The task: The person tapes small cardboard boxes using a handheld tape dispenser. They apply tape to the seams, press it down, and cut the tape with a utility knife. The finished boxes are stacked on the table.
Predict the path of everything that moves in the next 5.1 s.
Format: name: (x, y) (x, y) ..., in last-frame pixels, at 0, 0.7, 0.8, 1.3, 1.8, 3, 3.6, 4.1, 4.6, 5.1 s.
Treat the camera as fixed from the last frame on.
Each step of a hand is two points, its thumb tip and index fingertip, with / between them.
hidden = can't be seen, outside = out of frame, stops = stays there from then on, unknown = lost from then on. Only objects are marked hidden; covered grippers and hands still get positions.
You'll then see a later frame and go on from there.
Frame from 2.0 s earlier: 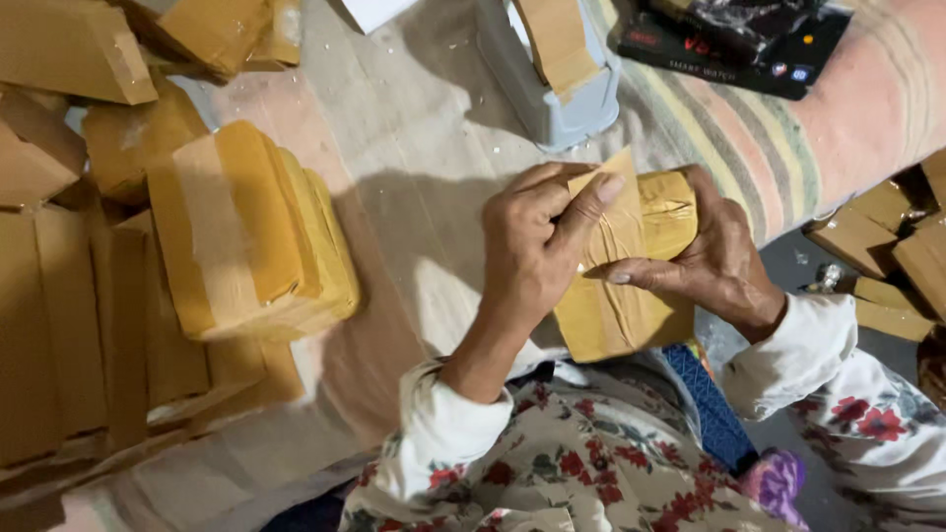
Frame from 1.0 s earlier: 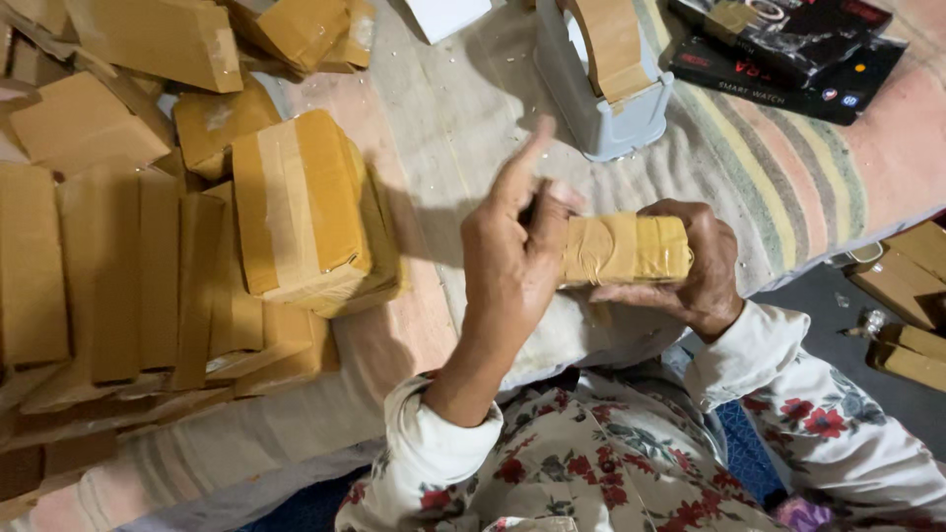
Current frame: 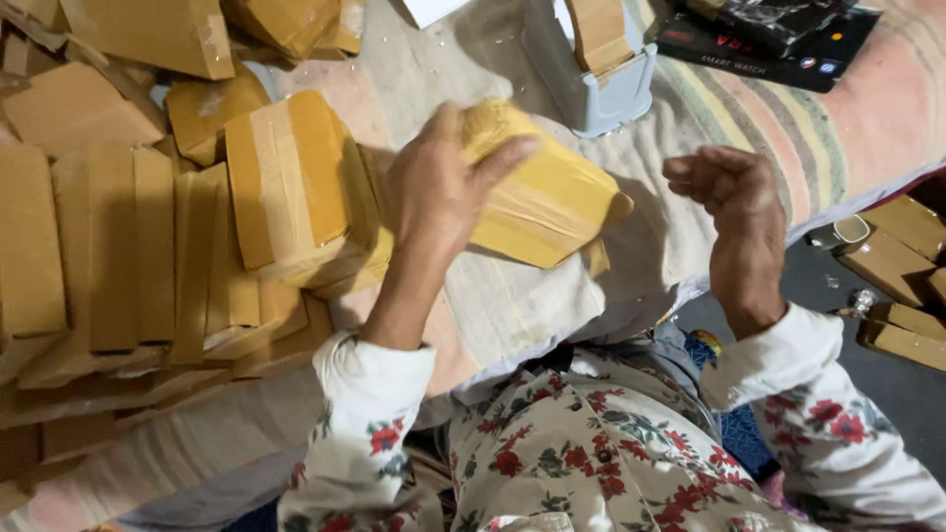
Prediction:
small yellow cardboard box: (535, 189) (527, 208) (521, 191) (526, 181) (516, 176) (504, 178) (512, 185) (513, 179) (511, 180) (507, 183)
left hand: (528, 152)/(473, 147) (439, 197)/(467, 232) (434, 195)/(465, 219) (435, 172)/(461, 193) (429, 174)/(455, 196) (481, 179)/(452, 163) (565, 235)/(520, 148) (598, 226)/(579, 98) (583, 218)/(586, 120) (575, 224)/(588, 143)
right hand: (760, 192)/(705, 157) (473, 305)/(469, 219) (472, 277)/(474, 183) (459, 269)/(462, 176) (445, 258)/(450, 178) (646, 230)/(645, 208) (593, 150)/(599, 167) (626, 138)/(608, 153) (598, 142)/(610, 136) (602, 150)/(608, 149)

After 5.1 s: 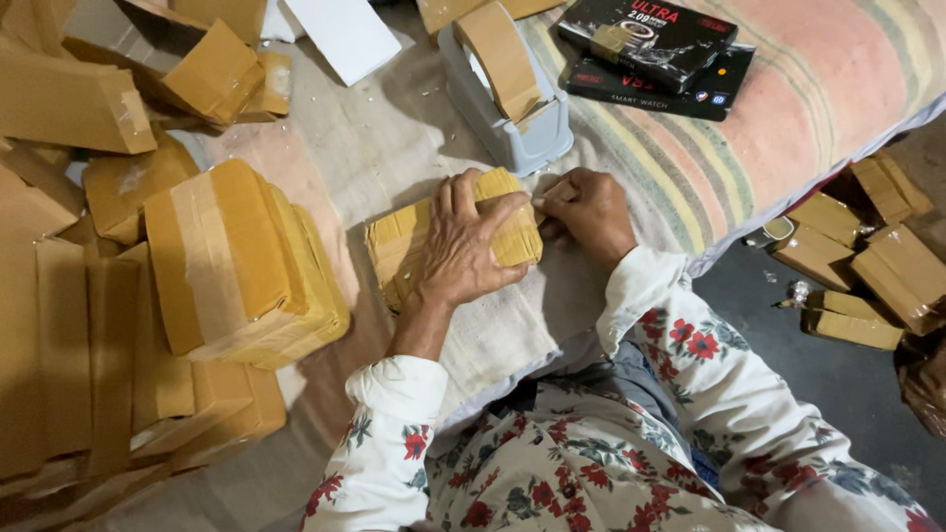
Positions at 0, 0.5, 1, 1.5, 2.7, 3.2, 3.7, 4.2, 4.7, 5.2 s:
small yellow cardboard box: (454, 236) (448, 237) (461, 233) (454, 232) (436, 218) (435, 219) (435, 216) (438, 223) (424, 215) (412, 218)
left hand: (524, 270)/(527, 193) (535, 272)/(478, 165) (467, 214)/(419, 183) (482, 197)/(438, 158) (506, 242)/(470, 152) (509, 236)/(467, 152) (507, 228)/(462, 153) (513, 227)/(453, 185) (496, 222)/(439, 183) (495, 226)/(472, 204)
right hand: (542, 198)/(547, 195) (539, 203)/(549, 189) (535, 199)/(549, 190) (540, 194)/(551, 182) (517, 179)/(557, 173) (545, 173)/(554, 164) (520, 188)/(553, 179) (517, 193)/(546, 181) (507, 191)/(535, 181) (542, 175)/(551, 183)

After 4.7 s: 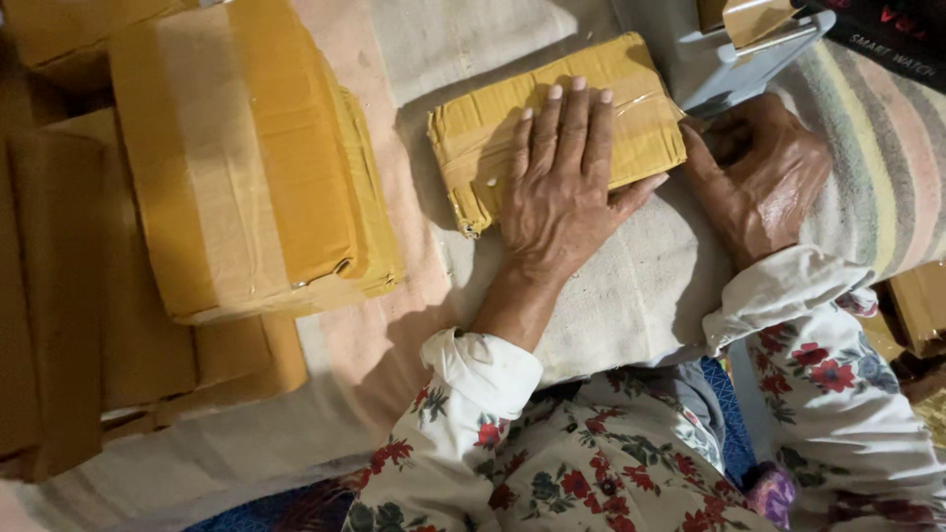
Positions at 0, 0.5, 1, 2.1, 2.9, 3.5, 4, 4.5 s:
small yellow cardboard box: (556, 133) (536, 132) (536, 132) (536, 132) (536, 132) (537, 139) (515, 176) (596, 178)
blue utility knife: hidden hidden hidden hidden hidden (722, 179) (687, 173) (800, 120)
left hand: (659, 177)/(601, 94) (688, 200)/(666, 155) (905, 197)/(879, 200) outside/(917, 189) outside/(939, 90) (643, 193)/(583, 19) (589, 275)/(584, 76) (648, 294)/(625, 63)
right hand: (688, 135)/(727, 128) (779, 139)/(774, 150) outside outside (884, 142)/(893, 125) (738, 234)/(761, 195) (684, 196)/(695, 166) (757, 161)/(710, 162)

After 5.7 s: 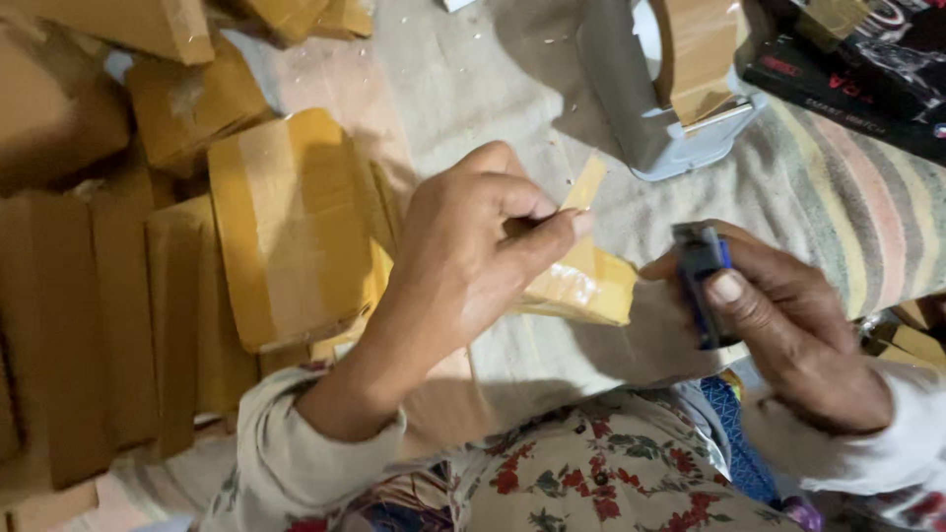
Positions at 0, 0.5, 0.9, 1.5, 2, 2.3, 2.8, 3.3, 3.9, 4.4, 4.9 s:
small yellow cardboard box: (554, 281) (535, 292) (523, 294) (510, 295) (510, 295) (583, 254) (538, 184) stops
blue utility knife: (707, 287) (665, 286) (611, 266) (628, 262) (672, 201) (734, 209) (837, 223) hidden hidden hidden hidden
short scrap of brown tape: (581, 199) (571, 199) (562, 197) (528, 171) (471, 178) (532, 140) (594, 113) (668, 165) (661, 253) (644, 253) (620, 279)
left hand: (576, 226)/(552, 226) (574, 219)/(532, 231) (565, 216)/(561, 232) (526, 184)/(522, 214) (483, 212)/(506, 227) (525, 165)/(534, 186) (589, 121)/(571, 138) (636, 166)/(653, 180) (641, 273)/(643, 268) (585, 267)/(614, 272) (607, 290)/(609, 275)
right hand: (718, 284)/(668, 271) (669, 314)/(664, 270) (608, 288)/(610, 244) (628, 288)/(622, 242) (682, 223)/(690, 200) (641, 234)/(646, 194) (840, 264)/(849, 246) (870, 200)/(931, 135) (687, 268)/(682, 246) (663, 252)/(663, 255) (631, 279)/(654, 234)

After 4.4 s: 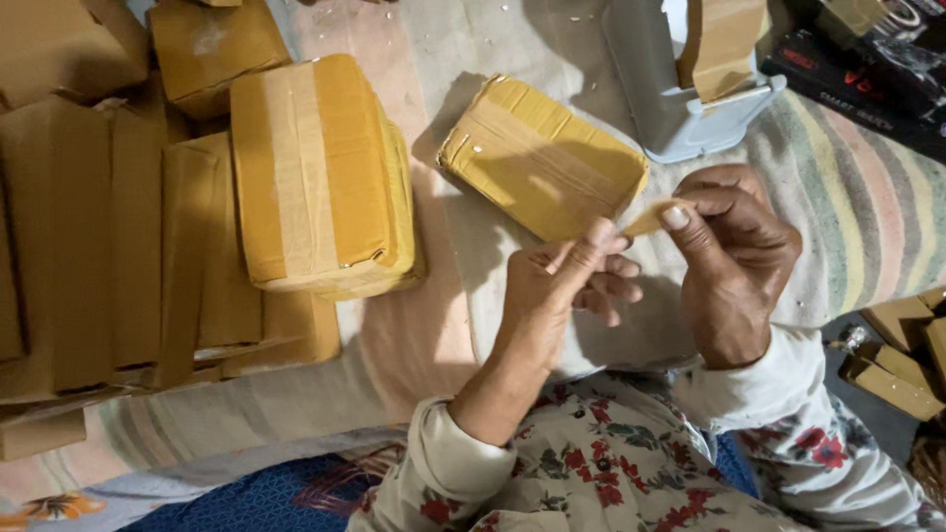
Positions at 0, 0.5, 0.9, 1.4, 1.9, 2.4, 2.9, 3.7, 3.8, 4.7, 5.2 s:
small yellow cardboard box: (542, 163) (542, 163) (542, 163) (541, 167) (576, 181) (553, 177) (533, 176) (535, 140) (550, 181) (498, 155) (508, 149)
short scrap of brown tape: (647, 220) (622, 246) (629, 270) hidden hidden hidden hidden hidden hidden hidden hidden
left hand: (590, 231)/(615, 243) (609, 257)/(611, 243) (626, 274)/(638, 268) (496, 162)/(475, 136) (512, 165)/(463, 150) (477, 203)/(429, 188) (523, 169)/(434, 139) (468, 225)/(452, 198) (479, 248)/(483, 234) (432, 167)/(411, 136) (401, 193)/(381, 138)
right hand: (666, 217)/(666, 220) (633, 246)/(657, 204) (645, 284)/(647, 268) unknown

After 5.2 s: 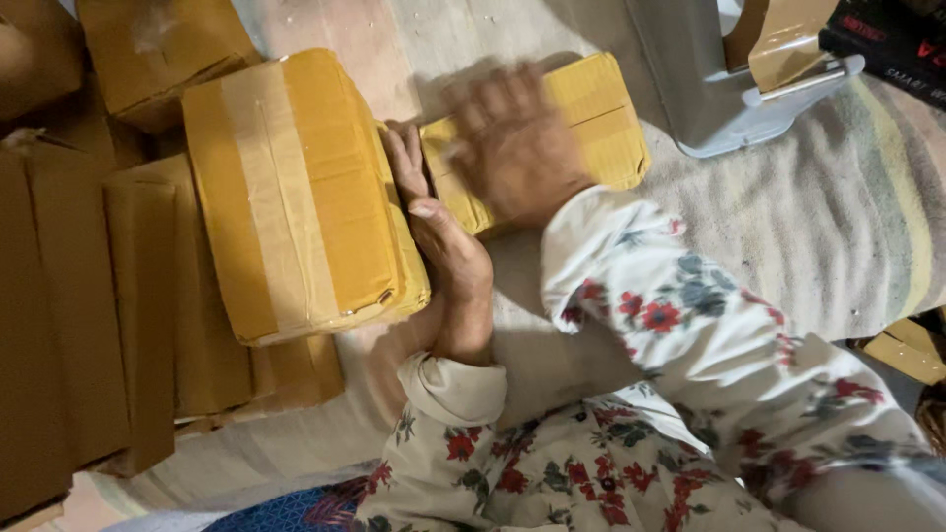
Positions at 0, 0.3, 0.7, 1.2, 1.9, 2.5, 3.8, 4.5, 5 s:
small yellow cardboard box: (535, 145) (529, 155) (548, 154) (561, 156) (559, 159) (562, 151) (568, 146) stops
left hand: (420, 207)/(390, 134) (412, 203)/(402, 127) (436, 190)/(422, 122) (413, 202)/(435, 122) (443, 175)/(450, 123) (489, 201)/(432, 142) outside/(725, 7) outside outside
right hand: (456, 151)/(461, 84) (579, 117)/(612, 50) (607, 197)/(673, 121) (499, 257)/(522, 163) (607, 220)/(677, 141) (628, 200)/(690, 106) (842, 63)/(829, 77) (890, 155)/(878, 153) (899, 166)/(880, 185)

